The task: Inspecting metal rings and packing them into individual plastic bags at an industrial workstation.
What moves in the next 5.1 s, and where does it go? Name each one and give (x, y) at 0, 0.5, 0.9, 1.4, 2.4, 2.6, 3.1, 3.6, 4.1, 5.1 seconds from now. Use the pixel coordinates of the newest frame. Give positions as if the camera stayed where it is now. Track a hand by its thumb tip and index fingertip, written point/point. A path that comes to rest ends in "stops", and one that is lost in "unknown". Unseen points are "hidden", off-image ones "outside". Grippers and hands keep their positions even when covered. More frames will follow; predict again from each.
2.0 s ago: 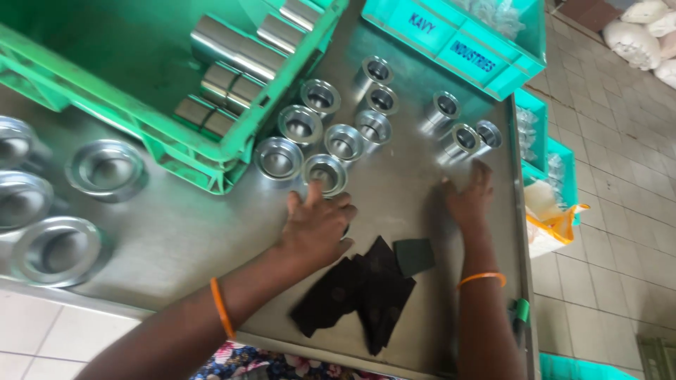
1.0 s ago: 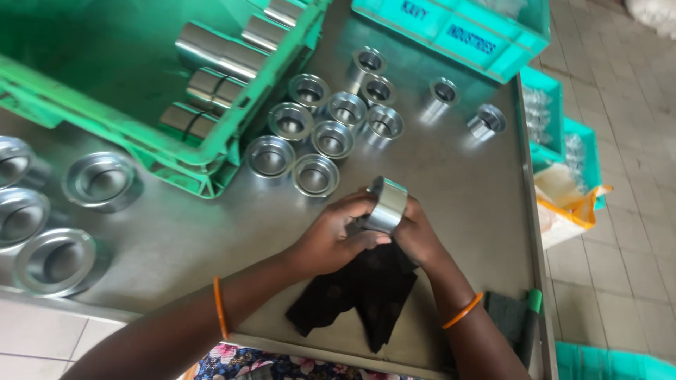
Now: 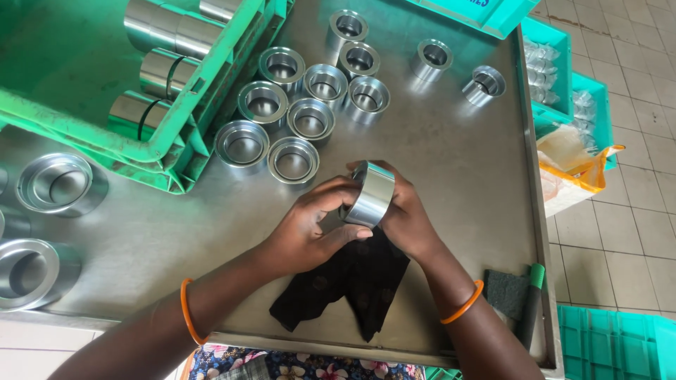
shiny metal ring: (370, 195) (364, 193) (363, 190) (360, 190) (368, 197) (371, 196) (354, 194) (332, 183) (338, 201) (363, 162)
left hand: (367, 235)/(369, 208) (364, 233)/(366, 208) (354, 217)/(363, 202) (351, 202)/(357, 209) (364, 229)/(373, 212) (367, 236)/(369, 213) (355, 215)/(357, 203) (294, 149)/(343, 167) (324, 165)/(357, 168) (353, 196)/(363, 168)
right hand: (359, 205)/(350, 172) (376, 189)/(362, 156) (356, 194)/(350, 160) (347, 197)/(338, 200) (386, 191)/(370, 159) (357, 201)/(348, 176) (377, 187)/(350, 162) (336, 216)/(346, 169) (321, 266)/(319, 214) (428, 105)/(445, 69)

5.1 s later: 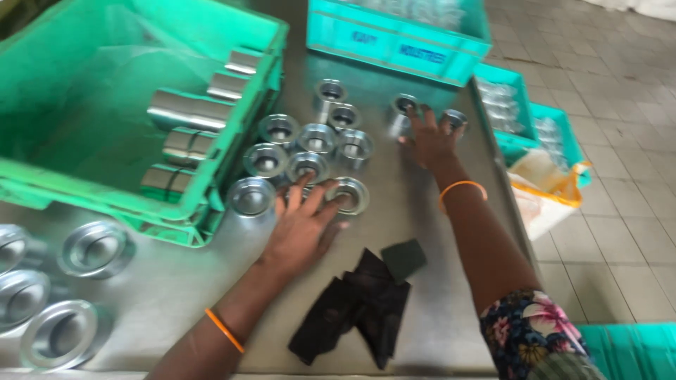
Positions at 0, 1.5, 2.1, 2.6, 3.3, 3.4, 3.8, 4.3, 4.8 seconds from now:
shiny metal ring: (346, 196) (330, 187) stops
shiny metal ring: (454, 121) (356, 210) (359, 214) (354, 220) (325, 204) (322, 204) (311, 218) (302, 240) (277, 207)
shiny metal ring: (405, 108) (417, 134) stops
left hand: (342, 227)/(348, 201) (358, 245)/(359, 228) (362, 250)/(362, 232) (360, 252)/(362, 235) (293, 188)/(322, 194) (286, 183)/(319, 188) (274, 184)/(316, 176) (319, 221)/(316, 168) (286, 251)/(295, 236)
right hand: (402, 140)/(412, 108) (352, 219)/(340, 199) (352, 218)/(343, 199) (361, 210)/(356, 186) (349, 212)/(343, 193) (345, 216)/(341, 189) (336, 256)/(334, 231) (354, 251)/(321, 253) (409, 152)/(419, 136)

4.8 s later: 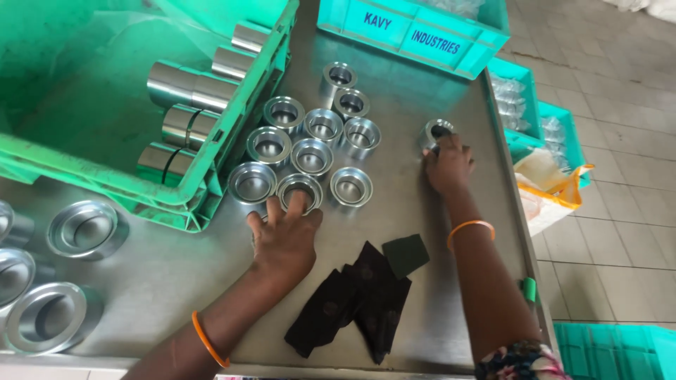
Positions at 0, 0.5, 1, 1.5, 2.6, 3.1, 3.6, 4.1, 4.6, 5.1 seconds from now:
shiny metal ring: (351, 187) (351, 187) (351, 187) (351, 187) (351, 187) (351, 187) (351, 187) (328, 190) (313, 190) (333, 81)
shiny metal ring: (299, 195) (277, 224) (277, 224) (277, 224) (277, 224) (277, 224) (278, 234) (280, 248) (282, 266) hidden
shiny metal ring: (439, 134) (365, 199) (385, 209) (379, 208) (351, 191) (335, 200) (302, 204) (256, 218) (263, 238) hidden
shiny metal ring: (312, 157) (312, 157) (312, 157) (312, 157) (312, 157) (312, 157) (312, 157) (312, 157) (316, 132) (320, 106)
left hand: (302, 240)/(311, 226) (366, 218)/(370, 215) (379, 248)/(380, 224) (378, 248)/(379, 219) (316, 178)/(349, 185) (300, 168)/(358, 179) (329, 224)/(321, 180) (281, 247)/(288, 203) (304, 244)/(275, 203) (211, 112)/(158, 75)
right hand: (427, 155)/(439, 140) (372, 197)/(360, 176) (374, 217)/(368, 188) (381, 210)/(377, 177) (383, 198)/(359, 184) (366, 235)/(362, 214) (343, 225)/(335, 220) (322, 218)/(328, 203) (308, 228)/(305, 203) (308, 123)/(320, 83)

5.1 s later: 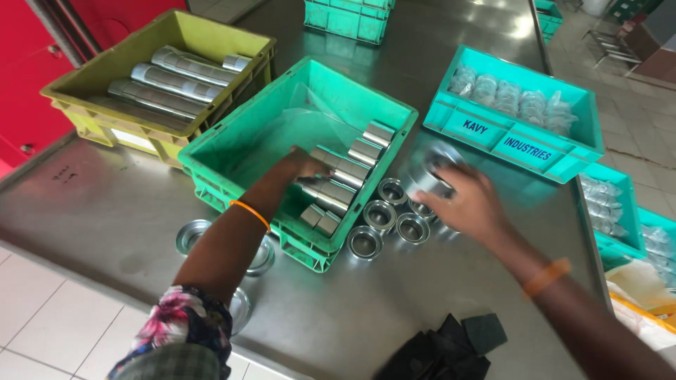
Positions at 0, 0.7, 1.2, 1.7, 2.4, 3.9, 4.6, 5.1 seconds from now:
shiny metal ring: (441, 166) (342, 145) hidden hidden hidden hidden hidden hidden
shiny metal ring: (429, 185) (361, 157) hidden hidden hidden hidden hidden hidden
shiny metal ring: (364, 243) (364, 243) (371, 233) (384, 229) (403, 236) hidden hidden hidden
shiny metal ring: hidden hidden (463, 225) (415, 221) (520, 243) hidden hidden hidden
shiny metal ring: (413, 228) (413, 228) (413, 228) (441, 238) (491, 255) hidden hidden hidden
shiny metal ring: (393, 191) (393, 191) (393, 191) (393, 191) (393, 191) (393, 191) (392, 184) (429, 166)
shiny metal ring: (424, 207) (424, 207) (424, 207) (424, 207) (424, 207) (424, 207) (454, 194) (460, 206)
shiny metal ring: (451, 185) (451, 185) (451, 185) (451, 185) (451, 185) (451, 185) (451, 185) (467, 198)
shiny metal ring: (442, 162) (442, 162) (442, 162) (442, 162) (442, 162) (442, 162) (442, 162) (443, 193)
left hand: (330, 173)/(298, 142) (345, 180)/(307, 151) (400, 272)/(387, 251) (385, 256)/(384, 246) (411, 258)/(406, 245) (292, 190)/(280, 177) (401, 205)/(398, 190) (429, 181)/(432, 173)
right hand: (417, 197)/(432, 167) (346, 151)/(326, 141) (449, 247)/(459, 230) (400, 249)/(409, 233) (511, 258)/(508, 247) (363, 109)/(364, 104) (442, 195)/(451, 188) (441, 220)/(456, 215)

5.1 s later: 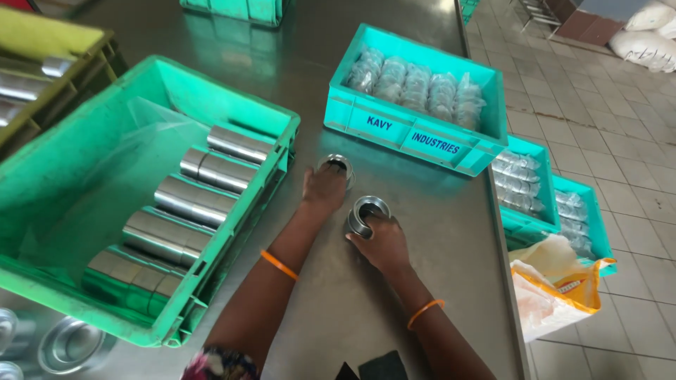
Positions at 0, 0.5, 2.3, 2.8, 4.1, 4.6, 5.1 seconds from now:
shiny metal ring: (336, 169) (346, 256) hidden hidden hidden hidden hidden
shiny metal ring: (365, 218) (394, 214) hidden hidden hidden hidden hidden
shiny metal ring: (345, 215) (340, 284) hidden hidden hidden hidden hidden
left hand: (337, 188)/(340, 177) (357, 269)/(349, 248) (239, 276)/(235, 259) outside unknown
right hand: (350, 235)/(366, 226) (369, 236)/(383, 225) outside outside/(504, 376) outside outside outside

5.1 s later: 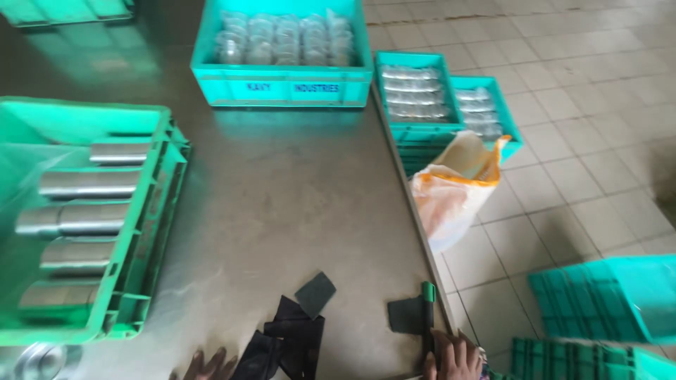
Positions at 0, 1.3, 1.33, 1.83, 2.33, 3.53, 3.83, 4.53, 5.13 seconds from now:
metal ring in clear plastic bag: hidden hidden hidden hidden hidden (278, 77) (285, 63) (311, 144) (327, 165)
left hand: (222, 376)/(211, 353) (399, 291)/(355, 259) (397, 289)/(350, 262) (393, 294)/(348, 285) (334, 301)/(319, 294) (310, 100)/(299, 106) (309, 69)/(296, 75) (301, 164)/(281, 160) (306, 186)/(311, 161)
right hand: (426, 353)/(434, 330) (485, 264)/(473, 250) (485, 258)/(473, 246) (452, 159)/(436, 148) (332, 75)/(325, 69) (279, 74)/(280, 67) (281, 43)/(283, 46) (321, 128)/(303, 128) (317, 159)/(317, 160)

